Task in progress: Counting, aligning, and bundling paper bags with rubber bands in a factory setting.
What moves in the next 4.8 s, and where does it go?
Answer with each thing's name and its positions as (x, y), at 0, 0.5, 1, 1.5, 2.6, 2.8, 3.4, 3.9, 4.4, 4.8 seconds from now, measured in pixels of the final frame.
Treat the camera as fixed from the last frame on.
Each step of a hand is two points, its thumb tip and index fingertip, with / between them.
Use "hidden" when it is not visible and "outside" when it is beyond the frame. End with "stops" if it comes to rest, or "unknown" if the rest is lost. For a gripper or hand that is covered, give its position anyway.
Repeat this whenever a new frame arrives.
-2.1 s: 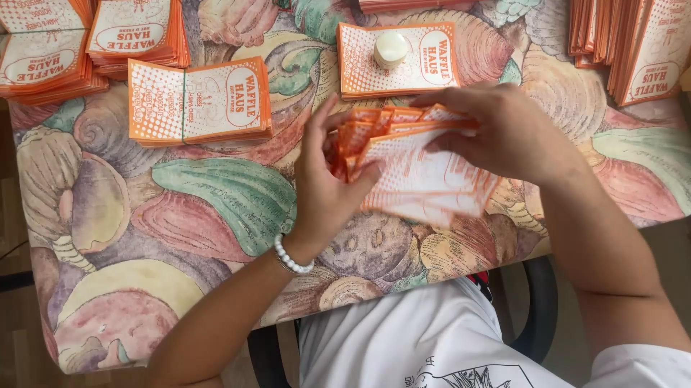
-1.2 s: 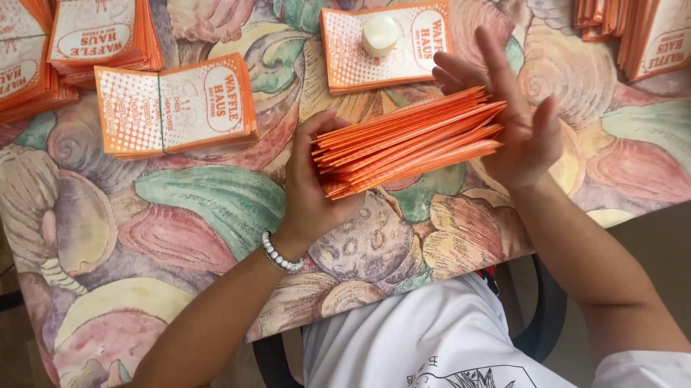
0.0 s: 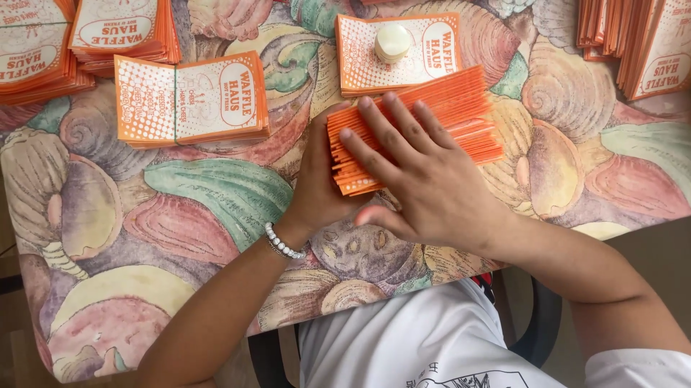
stack of orange and white paper bags: (416, 129) (414, 119) (415, 118) (412, 114) (398, 135) (396, 139) (397, 150) (420, 170) (413, 158) (415, 160)
left hand: (387, 204)/(350, 110) (381, 174)/(346, 104) (379, 170)/(352, 102) (369, 176)/(322, 95) (368, 160)/(359, 136) (369, 156)/(362, 142) (371, 162)/(356, 158) (401, 237)/(402, 113) (363, 205)/(383, 131) (368, 211)/(391, 131)
right hand: (357, 228)/(340, 133) (627, 54)/outside (562, 57)/(464, 13) (574, 59)/(454, 22) (397, 145)/(384, 105) (396, 141)/(394, 125) (397, 154)/(377, 126) (399, 137)/(386, 125) (432, 207)/(396, 94) (426, 211)/(388, 107)

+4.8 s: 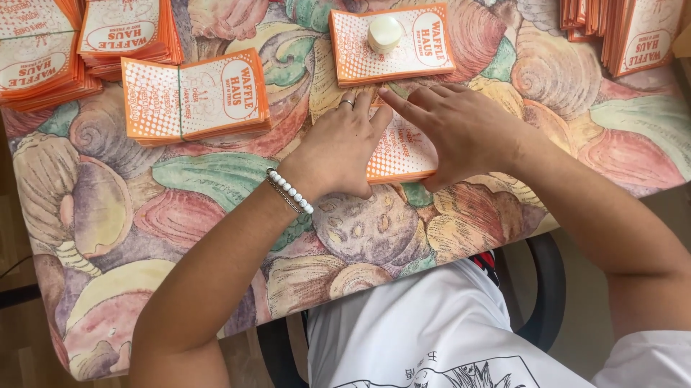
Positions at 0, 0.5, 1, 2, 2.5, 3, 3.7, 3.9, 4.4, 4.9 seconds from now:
stack of orange and white paper bags: (410, 142) (418, 141) (418, 148) (413, 118) (419, 110) (423, 105) (419, 104) (419, 98) (422, 106) (420, 89)
left hand: (368, 196)/(385, 116) (366, 194)/(380, 123) (363, 205)/(375, 138) (345, 132)/(291, 55) (378, 134)/(365, 106) (375, 141)/(348, 81) (377, 137)/(358, 100) (382, 125)/(357, 103) (364, 120)/(360, 120) (401, 119)/(375, 86)
right hand: (423, 192)/(381, 92) (462, 204)/(481, 90) (464, 142)/(473, 66) (473, 97)/(488, 55) (453, 121)/(460, 52) (465, 129)/(468, 77) (458, 105)/outside (351, 145)/(355, 63) (356, 112)/(358, 109) (486, 75)/(470, 55)

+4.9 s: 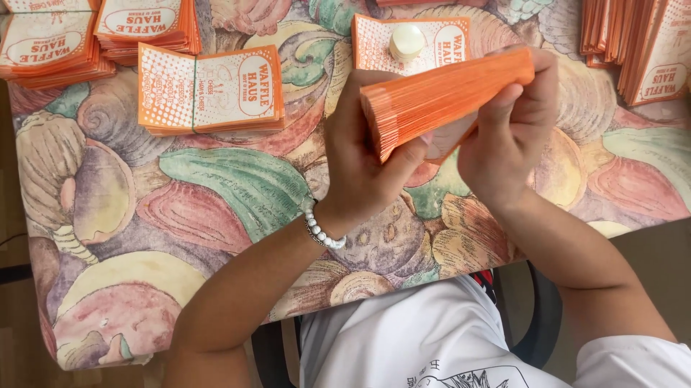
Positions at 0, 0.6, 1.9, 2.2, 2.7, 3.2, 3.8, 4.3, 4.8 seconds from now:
stack of orange and white paper bags: (445, 103) (428, 102) (427, 115) (436, 111) (435, 116) (427, 119) (423, 121) (440, 111) (441, 126)
left hand: (424, 131)/(401, 97) (409, 122)/(400, 97) (421, 118)/(421, 75) (421, 102)/(422, 82) (416, 102)/(420, 90) (415, 107)/(415, 92) (374, 106)/(407, 90) (422, 110)/(410, 72) (396, 114)/(405, 114)
right hand: (515, 95)/(497, 73) (474, 135)/(511, 33) (439, 109)/(448, 88) (449, 109)/(460, 54) (445, 99)/(455, 62) (424, 107)/(432, 93) (466, 107)/(494, 43) (474, 92)/(511, 24) (477, 124)/(469, 76)

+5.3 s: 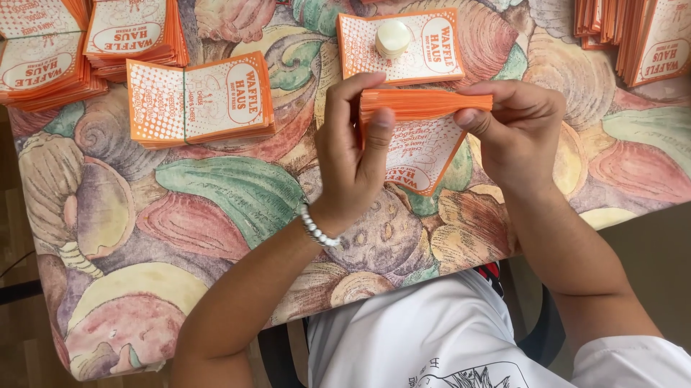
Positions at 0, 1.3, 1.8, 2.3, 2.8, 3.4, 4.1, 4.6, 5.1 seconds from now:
stack of orange and white paper bags: (423, 128) (412, 117) (418, 113) (413, 117) (413, 112) (409, 129) (413, 130) (411, 133) (411, 137)
left hand: (379, 111)/(383, 80) (367, 133)/(370, 118) (367, 125)/(365, 115) (368, 135)/(360, 121) (361, 138)/(357, 110) (402, 194)/(376, 73) (377, 194)/(381, 111) (373, 194)/(384, 102) (372, 193)/(387, 101)
right hand: (453, 113)/(466, 89) (424, 113)/(415, 79) (449, 109)/(459, 61) (451, 123)/(455, 82) (437, 132)/(439, 98) (443, 138)/(432, 109) (468, 146)/(470, 67) (425, 179)/(375, 82) (430, 180)/(381, 90)

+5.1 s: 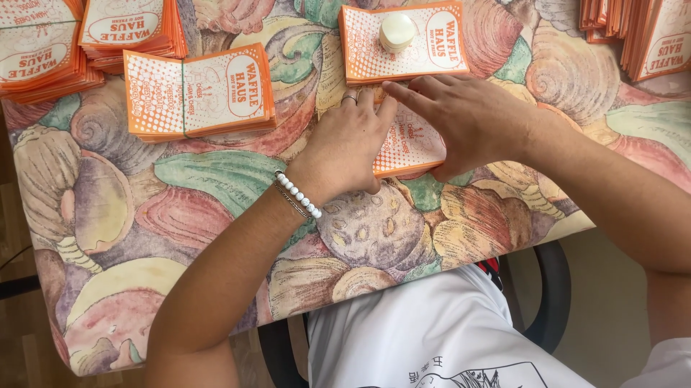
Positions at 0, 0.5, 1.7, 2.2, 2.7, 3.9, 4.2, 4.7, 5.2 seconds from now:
left hand: (374, 190)/(391, 97) (379, 191)/(391, 99) (377, 187)/(380, 124) (380, 194)/(384, 123) (417, 146)/(396, 131) (381, 193)/(382, 124) (372, 199)/(378, 131) (373, 198)/(372, 137) (377, 194)/(378, 131)
right hand: (433, 178)/(385, 86) (482, 181)/(489, 80) (400, 152)/(392, 101) (394, 159)/(389, 106) (397, 158)/(387, 112) (433, 177)/(408, 127) (433, 176)/(412, 124) (459, 174)/(465, 97) (488, 159)/(503, 70)

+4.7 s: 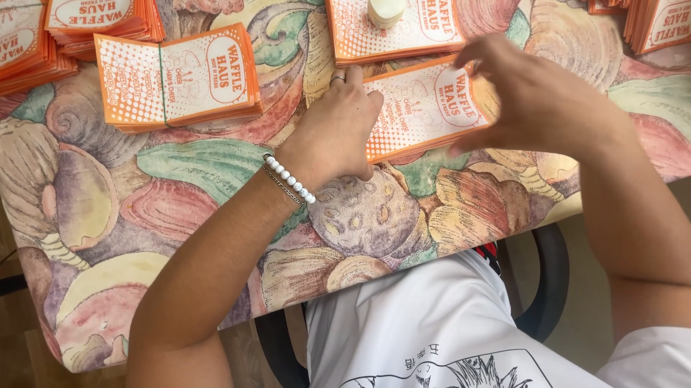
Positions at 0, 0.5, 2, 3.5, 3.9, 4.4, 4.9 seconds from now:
left hand: (367, 184)/(365, 120) (372, 180)/(371, 114) (377, 176)/(363, 125) (383, 156)/(374, 98) (381, 155)/(373, 98) (383, 152)/(373, 115) (374, 178)/(371, 108)
right hand: (456, 156)/(461, 74) (486, 140)/(502, 45) (415, 145)/(368, 151) (401, 114)/(389, 85) (460, 89)/(448, 71) (423, 164)/(417, 112) (420, 164)/(416, 109)

